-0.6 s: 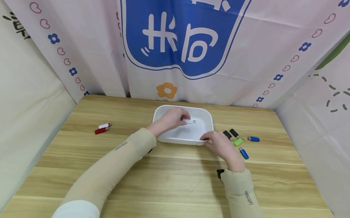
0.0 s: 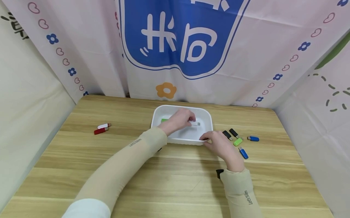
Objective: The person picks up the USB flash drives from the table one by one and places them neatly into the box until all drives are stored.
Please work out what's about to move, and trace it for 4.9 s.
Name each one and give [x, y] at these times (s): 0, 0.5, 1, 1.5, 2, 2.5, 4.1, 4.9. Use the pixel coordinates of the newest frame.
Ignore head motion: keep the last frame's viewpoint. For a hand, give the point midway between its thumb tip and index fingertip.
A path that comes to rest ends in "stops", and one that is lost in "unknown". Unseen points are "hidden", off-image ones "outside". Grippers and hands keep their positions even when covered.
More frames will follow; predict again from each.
left hand: [188, 123] [188, 124] [189, 122] [189, 121] [188, 120] [184, 114] [134, 118] [95, 123]

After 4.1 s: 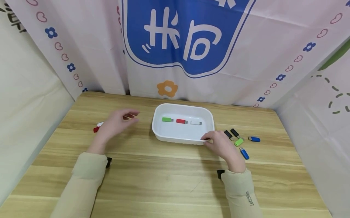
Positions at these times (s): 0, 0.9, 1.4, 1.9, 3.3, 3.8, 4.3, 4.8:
dark red USB drive: [96, 130] [96, 130] [101, 128] [102, 127] [125, 114] [138, 116] [154, 118] [164, 120]
left hand: [135, 116] [95, 121] [95, 129] [97, 129] [120, 115] [133, 117] [149, 119] [158, 121]

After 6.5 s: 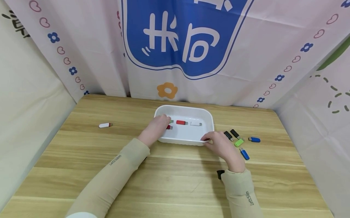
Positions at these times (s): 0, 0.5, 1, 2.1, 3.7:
left hand: [162, 124] [162, 124] [162, 124] [148, 111] [104, 117]

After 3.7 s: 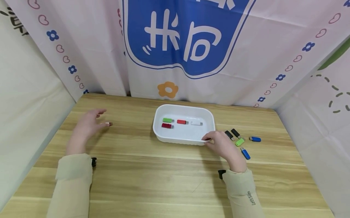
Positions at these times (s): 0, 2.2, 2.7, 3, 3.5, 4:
white USB drive with red trim: [107, 124] [125, 116] [136, 116] [146, 115] [162, 120] [172, 124]
left hand: [104, 117] [119, 117] [129, 116] [140, 116] [156, 120] [166, 124]

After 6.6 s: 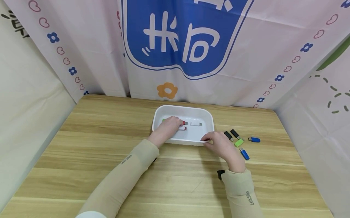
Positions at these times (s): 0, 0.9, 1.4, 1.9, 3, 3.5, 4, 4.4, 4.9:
left hand: [176, 127] [175, 126] [173, 123] [167, 127] [150, 119] stops
right hand: [198, 143] [198, 143] [198, 143] [198, 143] [197, 143] [199, 142] [222, 137] [226, 143] [223, 148]

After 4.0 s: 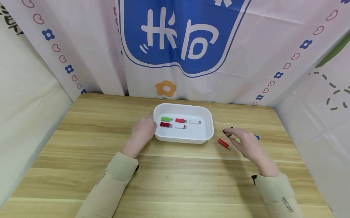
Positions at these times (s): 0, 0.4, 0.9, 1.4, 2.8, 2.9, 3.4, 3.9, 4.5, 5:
bright red USB drive with rounded end: [224, 144] [224, 144] [224, 144] [223, 143] [220, 129] [217, 128] [207, 127] [199, 125] [196, 125] [195, 127]
right hand: [221, 135] [225, 142] [222, 146] [221, 145] [218, 130] [216, 130] [206, 128] [197, 127] [193, 126] [192, 127]

